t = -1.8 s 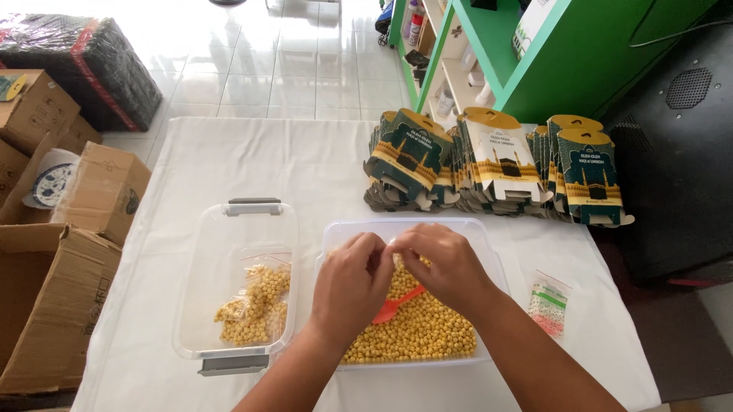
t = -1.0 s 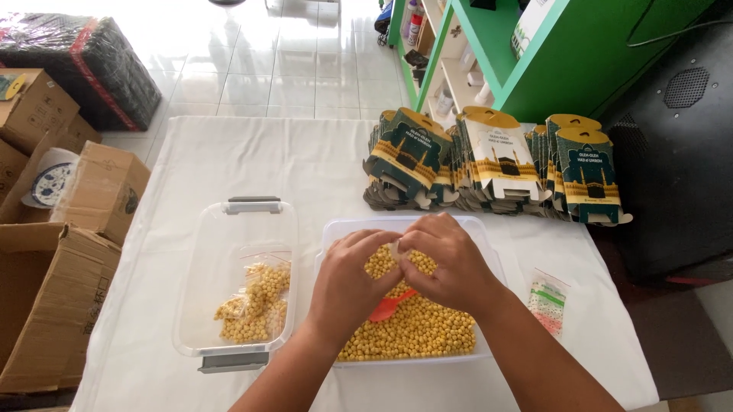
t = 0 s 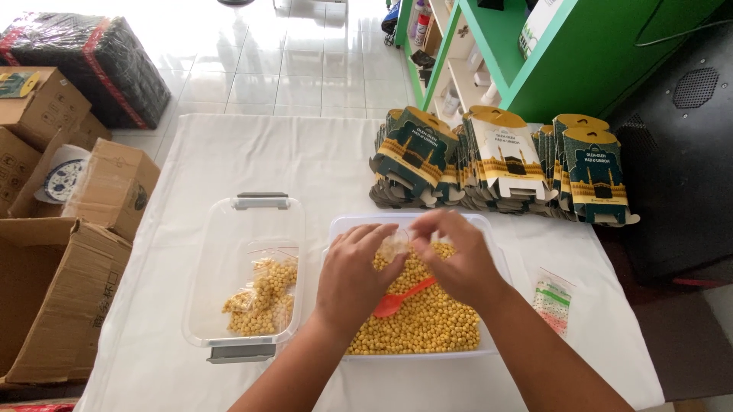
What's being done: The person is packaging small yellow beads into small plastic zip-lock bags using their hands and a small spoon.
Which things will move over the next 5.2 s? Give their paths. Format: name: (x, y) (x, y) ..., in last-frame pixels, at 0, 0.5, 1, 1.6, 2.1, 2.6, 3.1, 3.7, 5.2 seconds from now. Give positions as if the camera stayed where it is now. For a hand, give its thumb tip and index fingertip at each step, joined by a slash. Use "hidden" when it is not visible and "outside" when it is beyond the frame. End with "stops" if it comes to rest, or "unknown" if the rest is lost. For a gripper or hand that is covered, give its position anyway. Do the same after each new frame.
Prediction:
small orange plastic spoon: (402, 298) (406, 308) (390, 285) (423, 285) (442, 230) (445, 224) (403, 308) (443, 268) (415, 308)
left hand: (404, 254)/(398, 226) (402, 243)/(395, 222) (403, 245)/(396, 222) (399, 250)/(398, 225) (409, 266)/(398, 238) (410, 257)/(396, 234) (410, 250)/(398, 230) (409, 261)/(397, 243) (401, 254)/(399, 226)
right hand: (414, 241)/(411, 234) (421, 300)/(420, 299) (402, 282)/(398, 285) (438, 274)/(432, 278) (452, 224)/(451, 226) (460, 215)/(462, 217) (422, 298)/(423, 305) (460, 262)/(456, 268) (428, 303)/(427, 307)

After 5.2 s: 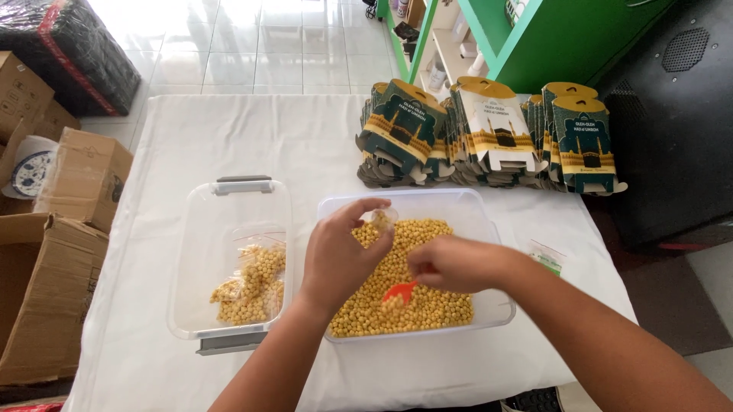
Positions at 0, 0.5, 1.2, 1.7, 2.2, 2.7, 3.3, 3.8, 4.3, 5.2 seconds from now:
small orange plastic spoon: (408, 287) (441, 216) (408, 276) (403, 291) stops
small clear zip-lock bag: (381, 220) (388, 238) (385, 222) (395, 229) (398, 237) (401, 245) (406, 245) (407, 248) (398, 233) (400, 234)
left hand: (392, 234)/(388, 205) (400, 247)/(393, 226) (398, 228)/(383, 213) (398, 214)/(386, 216) (395, 228)/(392, 227) (396, 228)/(397, 235) (398, 232)/(399, 239) (398, 234)/(397, 238) (390, 219)/(392, 218) (391, 223)/(394, 223)
right hand: (421, 282)/(420, 286) (461, 214)/(464, 221) (419, 264)/(419, 272) (386, 241)/(405, 251) (398, 232)/(408, 251) (406, 234)/(411, 247) (407, 235)/(413, 248) (410, 231)/(404, 249) (413, 218)/(410, 220) (406, 226)/(407, 226)

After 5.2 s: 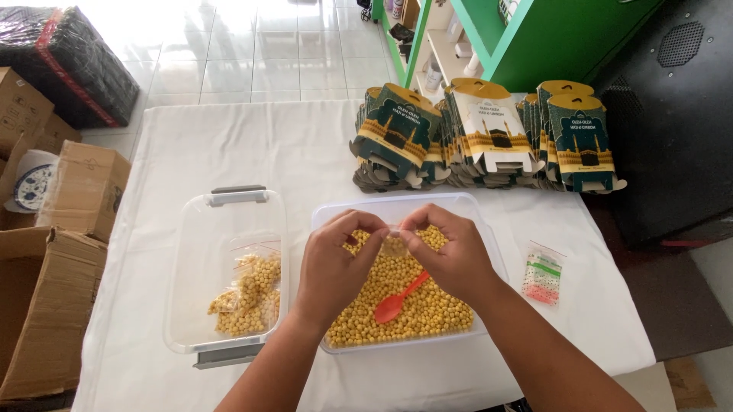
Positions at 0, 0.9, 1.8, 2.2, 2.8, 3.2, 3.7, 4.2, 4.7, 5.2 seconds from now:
small clear zip-lock bag: (394, 243) (392, 243) (355, 218) (271, 283) stops
small clear zip-lock bag: hidden hidden hidden (260, 380) (269, 373) (279, 372) (277, 409) (394, 264) (387, 239) (390, 241)
left hand: (385, 232)/(387, 231) (390, 240)/(389, 240) (353, 218)/(345, 212) (243, 262)/(236, 227) (292, 370)/(294, 364) (278, 364)/(276, 362) (283, 405)/(281, 397) (385, 275)/(377, 274) (376, 241)/(372, 239) (394, 245)/(386, 246)
right hand: (400, 234)/(401, 234) (393, 240)/(397, 242) (396, 233)/(402, 218) (384, 246)/(390, 233) (388, 251)/(392, 245) (388, 253)/(392, 247) (387, 253)/(391, 251) (408, 260)/(393, 241) (393, 239)/(396, 239) (390, 247)/(398, 250)

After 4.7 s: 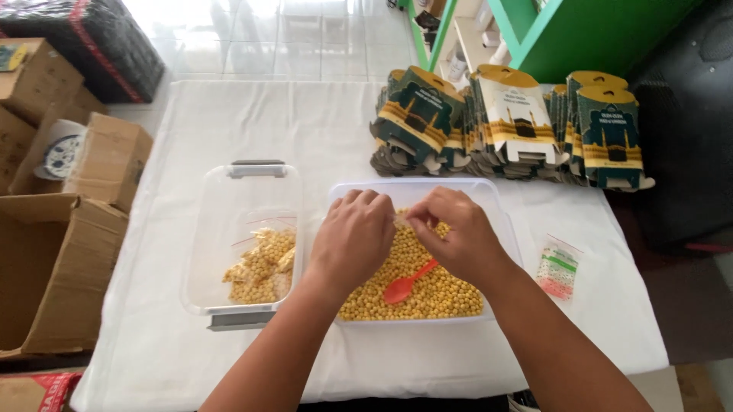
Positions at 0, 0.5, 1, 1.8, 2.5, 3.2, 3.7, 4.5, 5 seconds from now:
small clear zip-lock bag: (401, 220) (404, 222) (403, 215) (403, 218) (401, 227) (404, 225) (401, 223) (392, 220) (388, 227)
left hand: (390, 222)/(385, 220) (408, 225)/(400, 226) (400, 223)/(397, 229) (397, 217)/(398, 224) (402, 238)/(390, 242) (412, 241)/(408, 207) (410, 238)/(403, 199) (404, 233)/(399, 203) (399, 232)/(401, 207)
right hand: (408, 220)/(410, 220) (403, 227)/(412, 232) (404, 227)/(409, 236) (401, 223)/(408, 231) (399, 230)/(411, 245) (410, 225)/(423, 224) (404, 222)/(408, 225) (396, 229)/(392, 222) (394, 228)/(392, 216)

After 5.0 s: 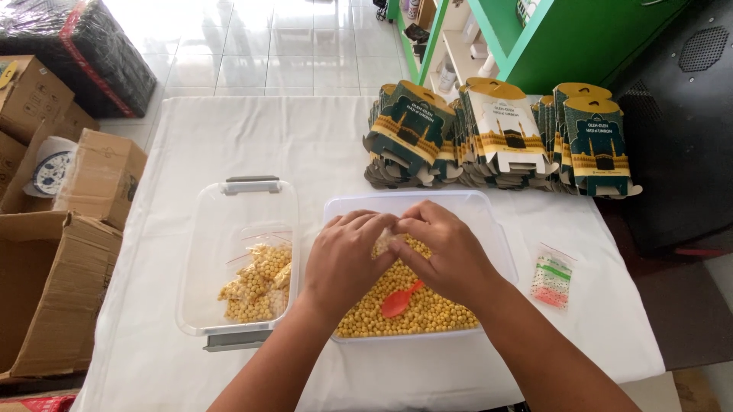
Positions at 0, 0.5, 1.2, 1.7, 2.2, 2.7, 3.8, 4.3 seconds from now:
small orange plastic spoon: (408, 294) (408, 294) (411, 298) (405, 277) (419, 297) (444, 247) (417, 260) (415, 288)
right hand: (390, 242)/(388, 231) (388, 246)/(388, 235) (426, 289)/(422, 288) (421, 283)/(416, 287) (436, 292)/(431, 295) (457, 242)/(452, 248) (435, 250)/(428, 258) (433, 280)/(429, 284)

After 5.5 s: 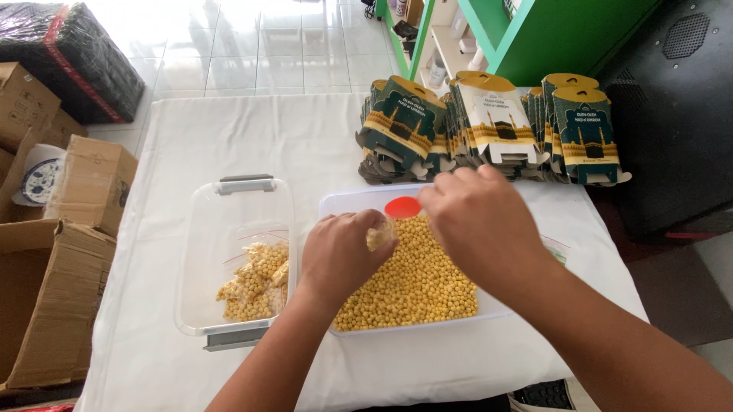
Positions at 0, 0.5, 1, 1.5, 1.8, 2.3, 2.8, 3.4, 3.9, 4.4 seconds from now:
small orange plastic spoon: (415, 205) (404, 277) (419, 264) (423, 216) (411, 213) (400, 287) (406, 286) stops
left hand: (393, 241)/(378, 224) (394, 237)/(378, 220) (394, 245)/(382, 225) (393, 251)/(381, 233) (394, 250)/(377, 232) (400, 235)/(375, 224) (385, 215)/(383, 215) (384, 223)/(381, 221) stops
right hand: (436, 206)/(437, 211) (409, 262)/(408, 273) (431, 260)/(427, 263) (436, 207)/(440, 214) (434, 206)/(435, 213) (401, 286)/(409, 275) (385, 246)/(393, 247) (395, 223)/(393, 236) (395, 226)/(398, 230) (398, 222)/(398, 227)

